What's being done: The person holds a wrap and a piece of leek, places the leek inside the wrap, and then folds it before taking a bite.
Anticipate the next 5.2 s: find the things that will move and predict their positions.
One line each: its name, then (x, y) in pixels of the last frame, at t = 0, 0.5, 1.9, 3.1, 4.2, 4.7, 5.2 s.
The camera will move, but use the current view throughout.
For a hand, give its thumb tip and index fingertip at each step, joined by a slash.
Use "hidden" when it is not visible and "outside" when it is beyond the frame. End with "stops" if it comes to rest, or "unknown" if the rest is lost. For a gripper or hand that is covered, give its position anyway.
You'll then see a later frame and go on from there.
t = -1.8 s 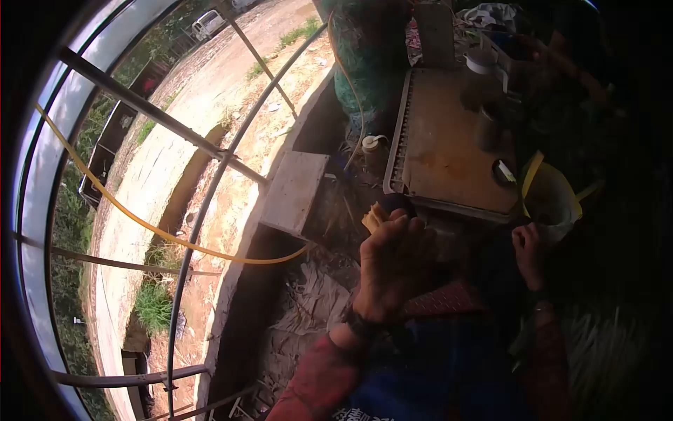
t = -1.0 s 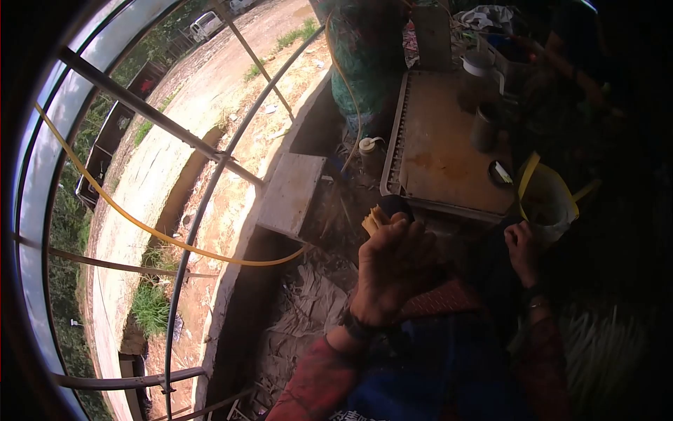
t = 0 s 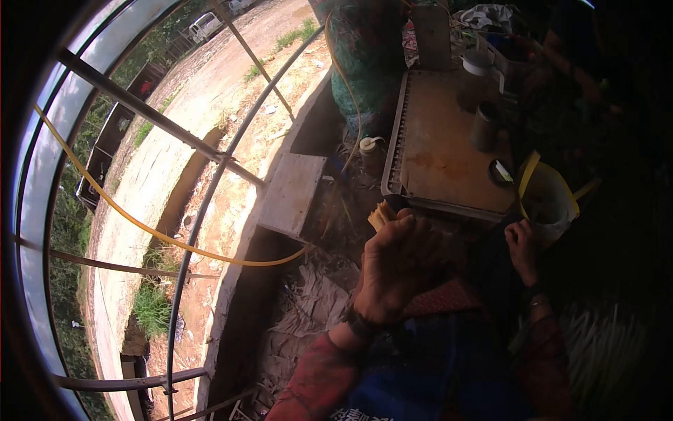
folded flatbread wrap: (381, 218) (381, 218) (376, 217) (382, 213) (370, 210) (366, 215) (362, 219)
left hand: (406, 219)/(398, 239) (407, 220)/(397, 242) (397, 217)/(393, 239) (345, 218)/(390, 188) (385, 209)/(393, 227) (377, 205)/(388, 236) (373, 206)/(388, 240)

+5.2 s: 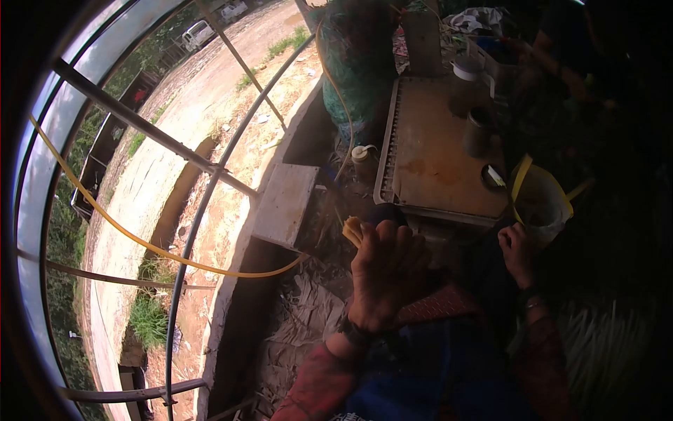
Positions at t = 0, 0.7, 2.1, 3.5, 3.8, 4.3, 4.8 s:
folded flatbread wrap: (354, 232) (365, 231) (368, 225) (364, 228) stops
left hand: (365, 219)/(381, 252) (378, 224)/(386, 256) (380, 217)/(389, 253) (377, 227)/(386, 260) stops

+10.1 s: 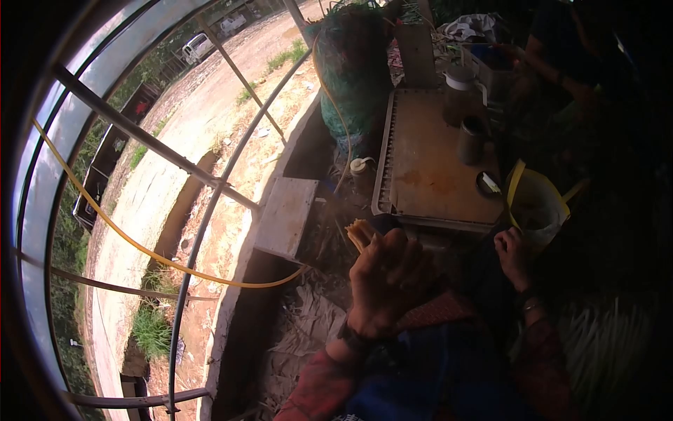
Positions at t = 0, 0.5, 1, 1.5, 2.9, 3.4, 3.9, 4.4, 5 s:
folded flatbread wrap: (361, 235) (364, 235) (359, 241) (352, 251) (379, 261) (376, 244) (372, 240) (367, 243) hidden
left hand: (369, 234)/(380, 262) (372, 238)/(383, 264) (373, 241)/(384, 268) (366, 249)/(385, 265) (395, 248)/(412, 296) (382, 229)/(399, 274) (376, 227)/(395, 270) (367, 228)/(383, 271) (392, 236)/(399, 230)

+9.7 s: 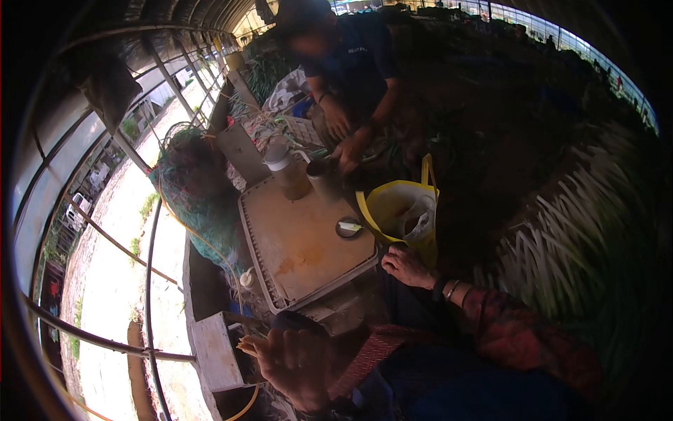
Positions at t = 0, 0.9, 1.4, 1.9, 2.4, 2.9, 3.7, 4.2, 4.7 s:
folded flatbread wrap: (248, 346) (250, 347) (245, 347) (241, 350) (242, 346) (243, 337) (251, 334) (240, 338) (209, 369)
left hand: (245, 336)/(275, 361) (256, 346)/(273, 358) (259, 338)/(276, 361) (241, 340)/(266, 366) (243, 341)/(263, 362) (247, 337)/(263, 354) (252, 333)/(267, 352) (238, 337)/(253, 356) (206, 367)/(225, 383)
right hand: (386, 266)/(390, 266) (386, 267)/(390, 266) (385, 266)/(389, 265) (402, 262)/(401, 248) (421, 288)/(426, 270) (416, 276)/(423, 264) (422, 269)/(426, 254) (406, 288)/(405, 283) (390, 318)/(394, 315)

